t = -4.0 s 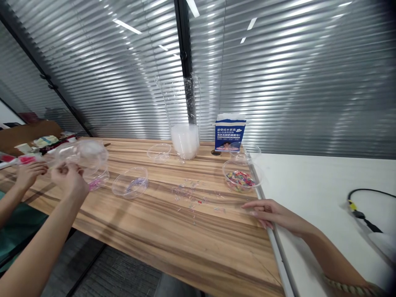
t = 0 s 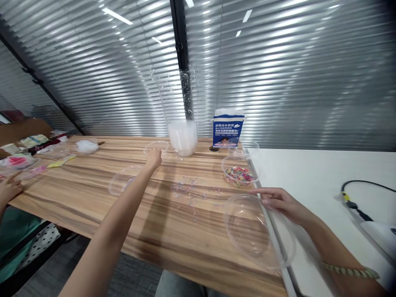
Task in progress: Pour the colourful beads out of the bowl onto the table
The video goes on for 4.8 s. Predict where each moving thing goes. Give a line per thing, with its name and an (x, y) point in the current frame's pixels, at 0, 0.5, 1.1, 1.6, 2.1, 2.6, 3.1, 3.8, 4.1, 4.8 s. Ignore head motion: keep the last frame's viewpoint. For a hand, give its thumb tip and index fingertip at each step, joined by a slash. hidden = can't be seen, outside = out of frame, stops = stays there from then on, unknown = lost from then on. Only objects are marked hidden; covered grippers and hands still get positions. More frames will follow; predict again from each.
empty clear plastic bowl: (258, 230) (259, 227) (259, 230) (259, 231) (259, 227) (257, 221) stops
empty clear plastic bowl: (156, 148) (163, 192) (158, 226) (158, 226) (158, 226) (158, 226) (158, 226) (158, 226) (158, 226) (143, 229)
clear bowl of purple beads: (126, 181) (126, 181) (126, 181) (127, 183) (157, 165) (160, 159) stops
clear bowl of colourful beads: (240, 171) (240, 171) (240, 171) (240, 171) (240, 171) (241, 165) (243, 162) (241, 166) (238, 169) (239, 171)
left hand: (160, 155)/(162, 156) (150, 223)/(166, 213) (118, 213)/(117, 190) (123, 204)/(130, 202) (156, 171)/(156, 171) (164, 186)/(164, 183) (161, 199)/(159, 196) (164, 198)/(161, 206) (159, 181)/(159, 180) (144, 205)/(149, 196)
right hand: (260, 200)/(248, 193) (258, 201)/(245, 194) (258, 201)/(246, 195) (258, 203)/(247, 196) (258, 200)/(247, 194) (255, 182)/(253, 176) (258, 183)/(256, 178) (258, 183)/(255, 178) (258, 184)/(254, 172) (271, 181)/(266, 171)

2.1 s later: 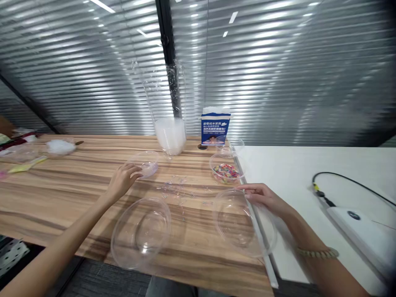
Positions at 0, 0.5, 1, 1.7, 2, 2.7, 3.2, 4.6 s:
empty clear plastic bowl: (244, 223) (241, 214) stops
empty clear plastic bowl: (142, 233) (142, 233) (142, 233) (142, 233) (142, 233) (128, 235) (133, 199) (133, 199)
clear bowl of colourful beads: (226, 168) (227, 163) (229, 160) (228, 163) (225, 167) stops
left hand: (142, 172)/(142, 172) (150, 187)/(152, 185) (148, 201)/(146, 198) (150, 201)/(148, 208) (145, 183)/(145, 182) (128, 210)/(134, 199) (115, 210)/(110, 196) (217, 164)/(219, 163)
right hand: (243, 196)/(234, 191) (241, 178)/(239, 173) (244, 180)/(241, 175) (243, 180)/(240, 175) (243, 180)/(240, 169) (255, 177)/(250, 168) (255, 207)/(249, 193) outside/(282, 278)

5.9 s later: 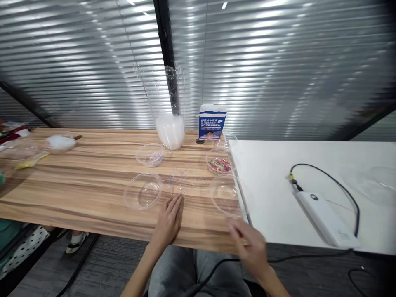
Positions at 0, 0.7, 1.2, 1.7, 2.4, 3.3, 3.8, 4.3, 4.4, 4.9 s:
left hand: (178, 211)/(184, 197) (180, 209)/(183, 193) (182, 213)/(188, 200) (178, 211)/(182, 198) (178, 207)/(183, 196) (179, 192)/(184, 193) (183, 193)/(183, 196) (176, 200)/(177, 199) (173, 202)/(174, 200) (164, 210)/(163, 213)
right hand: (231, 227)/(223, 222) (195, 228)/(189, 212) (193, 221)/(189, 204) (187, 220)/(183, 206) (183, 208)/(182, 194) (191, 192)/(187, 191) (187, 192)/(182, 195) (175, 215)/(169, 215) (172, 212)/(167, 212) (174, 183)/(173, 184)

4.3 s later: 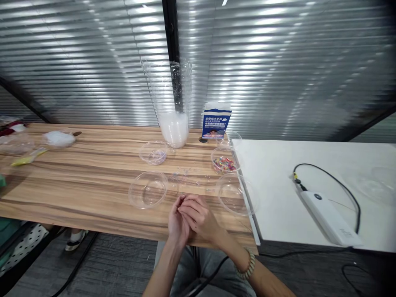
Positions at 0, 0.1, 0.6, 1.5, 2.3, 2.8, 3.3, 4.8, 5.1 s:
clear bowl of purple beads: (153, 153) (153, 153) (153, 153) (153, 153) (153, 153) (153, 153) (154, 154) (185, 172) (198, 233)
pinch of small purple beads: hidden hidden hidden (174, 212) (178, 202) (168, 181) hidden hidden hidden
left hand: (182, 199)/(183, 197) (178, 201)/(180, 198) (169, 208)/(169, 211) (160, 203)/(178, 192) (171, 194)/(180, 187) (161, 174)/(174, 166) (145, 136)/(141, 145) (165, 165)/(169, 160) (177, 218)/(181, 206)
right hand: (182, 213)/(176, 213) (179, 210)/(174, 211) (179, 181)/(177, 182) (179, 179)/(177, 179) (183, 179)/(181, 182) (193, 192)/(185, 184) (214, 228)/(207, 221) (215, 230)/(211, 210) (225, 225)/(213, 213)

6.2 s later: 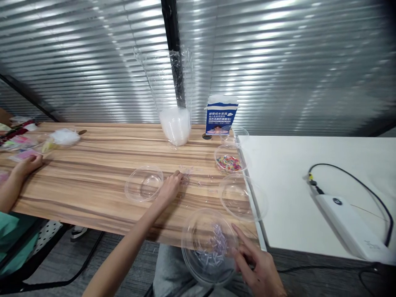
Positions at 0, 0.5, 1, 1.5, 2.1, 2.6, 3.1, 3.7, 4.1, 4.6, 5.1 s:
clear bowl of purple beads: (210, 247) (204, 238) (208, 243) (209, 244) (209, 241) (208, 242) (208, 241) (213, 245) (212, 242) stops
left hand: (179, 181)/(184, 182) (193, 169)/(197, 173) (195, 161)/(196, 162) (194, 168)/(198, 169) (195, 169)/(199, 171) (216, 211)/(218, 220) (184, 178)/(189, 181) (187, 168)/(192, 169) (202, 187)/(207, 193) (184, 166)/(189, 169) (186, 171)/(188, 173)

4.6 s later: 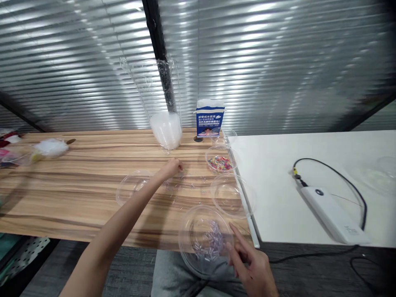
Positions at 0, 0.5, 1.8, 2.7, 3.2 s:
left hand: (177, 170)/(182, 172) (179, 174)/(182, 176) (200, 230)/(204, 239) (177, 176)/(180, 177) (187, 179)/(189, 181)

